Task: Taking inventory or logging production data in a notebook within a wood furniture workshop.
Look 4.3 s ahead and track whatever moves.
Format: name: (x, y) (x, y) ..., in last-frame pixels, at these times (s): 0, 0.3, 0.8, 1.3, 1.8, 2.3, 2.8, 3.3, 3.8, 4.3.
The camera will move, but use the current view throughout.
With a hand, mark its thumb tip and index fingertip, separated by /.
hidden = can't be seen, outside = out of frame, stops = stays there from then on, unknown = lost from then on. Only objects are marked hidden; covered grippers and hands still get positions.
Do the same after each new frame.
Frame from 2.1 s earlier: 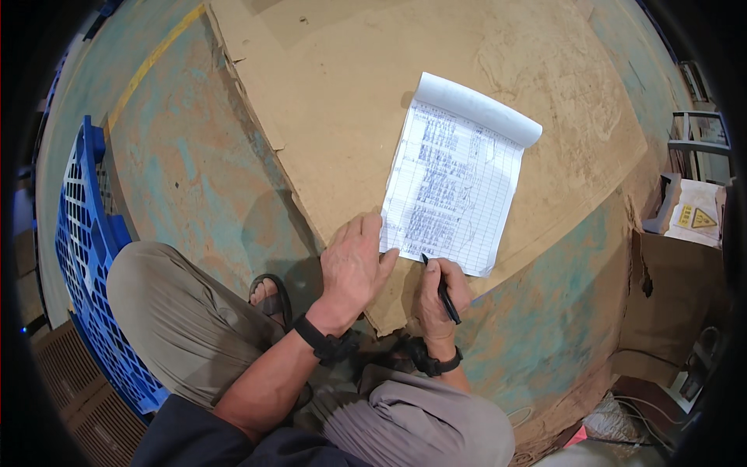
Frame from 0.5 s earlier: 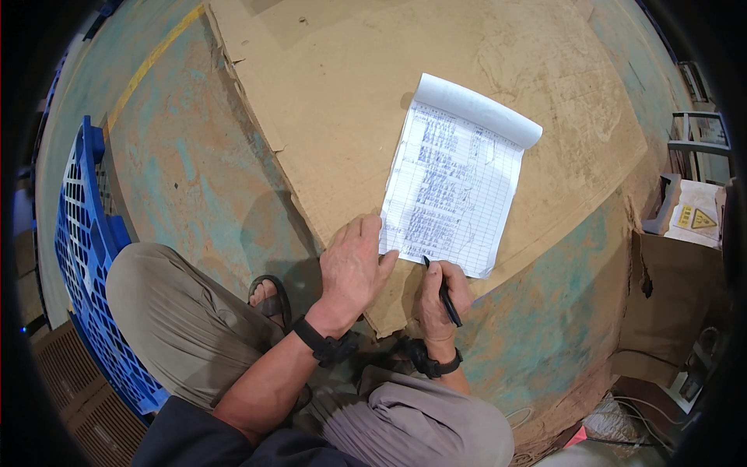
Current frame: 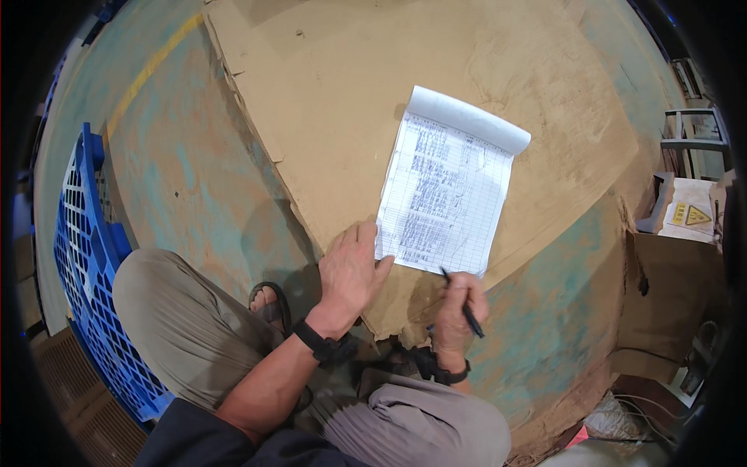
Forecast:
ledger notepad filled with blue handwriting: (446, 184) (446, 187) (445, 188) (516, 249) hidden hidden hidden hidden hidden outside
black pen: (466, 308) (527, 264) (498, 229) (527, 333) hidden hidden hidden hidden outside outside
left hand: (387, 257)/(372, 234) (388, 256)/(372, 231) (397, 209)/(375, 189) (441, 172)/(470, 114) unknown
right hand: (457, 276)/(450, 279) (517, 240)/(512, 234) (472, 230)/(470, 228) (517, 349)/(522, 324) unknown

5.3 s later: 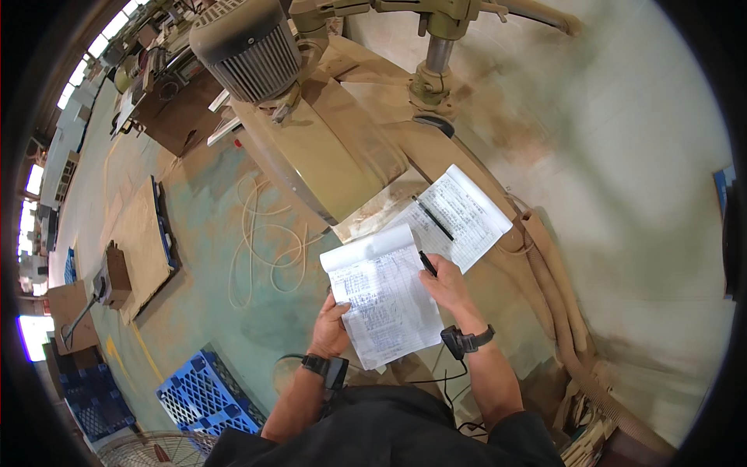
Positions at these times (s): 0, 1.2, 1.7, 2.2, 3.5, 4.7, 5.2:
ledger notepad filled with blue handwriting: (382, 297) (392, 279) (399, 278) (394, 269) (381, 264) stops
black pen: (428, 265) (438, 235) (444, 238) (445, 304) stops
left hand: (349, 305)/(352, 285) (368, 310)/(372, 294) (406, 338)/(410, 322) (430, 325)/(429, 314) (423, 310)/(420, 299) stops
right hand: (422, 272)/(423, 263) (428, 253)/(429, 241) (432, 249)/(434, 237) (433, 295)/(428, 302) (425, 301)/(429, 300) stops

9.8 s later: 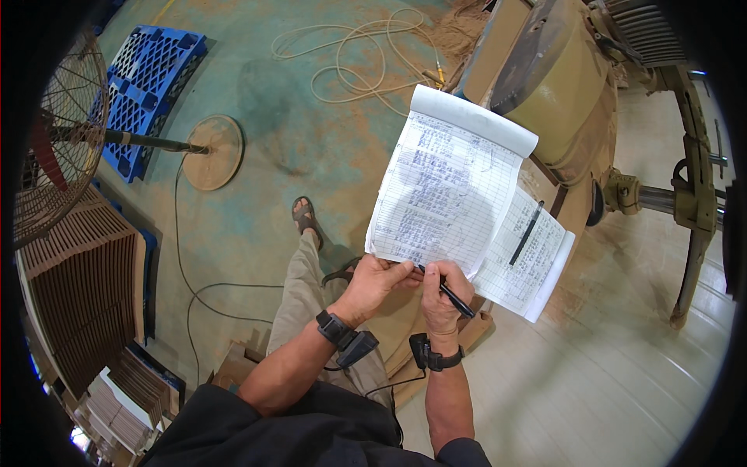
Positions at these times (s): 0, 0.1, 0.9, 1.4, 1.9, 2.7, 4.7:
ledger notepad filled with blue handwriting: (448, 182) (448, 182) (444, 184) (447, 191) (437, 182) stops
black pen: (447, 292) (447, 292) (468, 331) (481, 320) (433, 318) (402, 305) (395, 334)
left hand: (409, 260)/(419, 254) (409, 261)/(419, 255) (408, 256)/(415, 249) (334, 213)/(337, 206) (387, 156)/(390, 151) (380, 160)/(394, 158) (358, 162)/(378, 161)
right hand: (431, 263)/(433, 270) (430, 264)/(432, 270) (461, 308)/(450, 308) (475, 314)/(474, 303) (428, 315)/(425, 312) (400, 304)/(402, 300) (384, 333)/(387, 332)

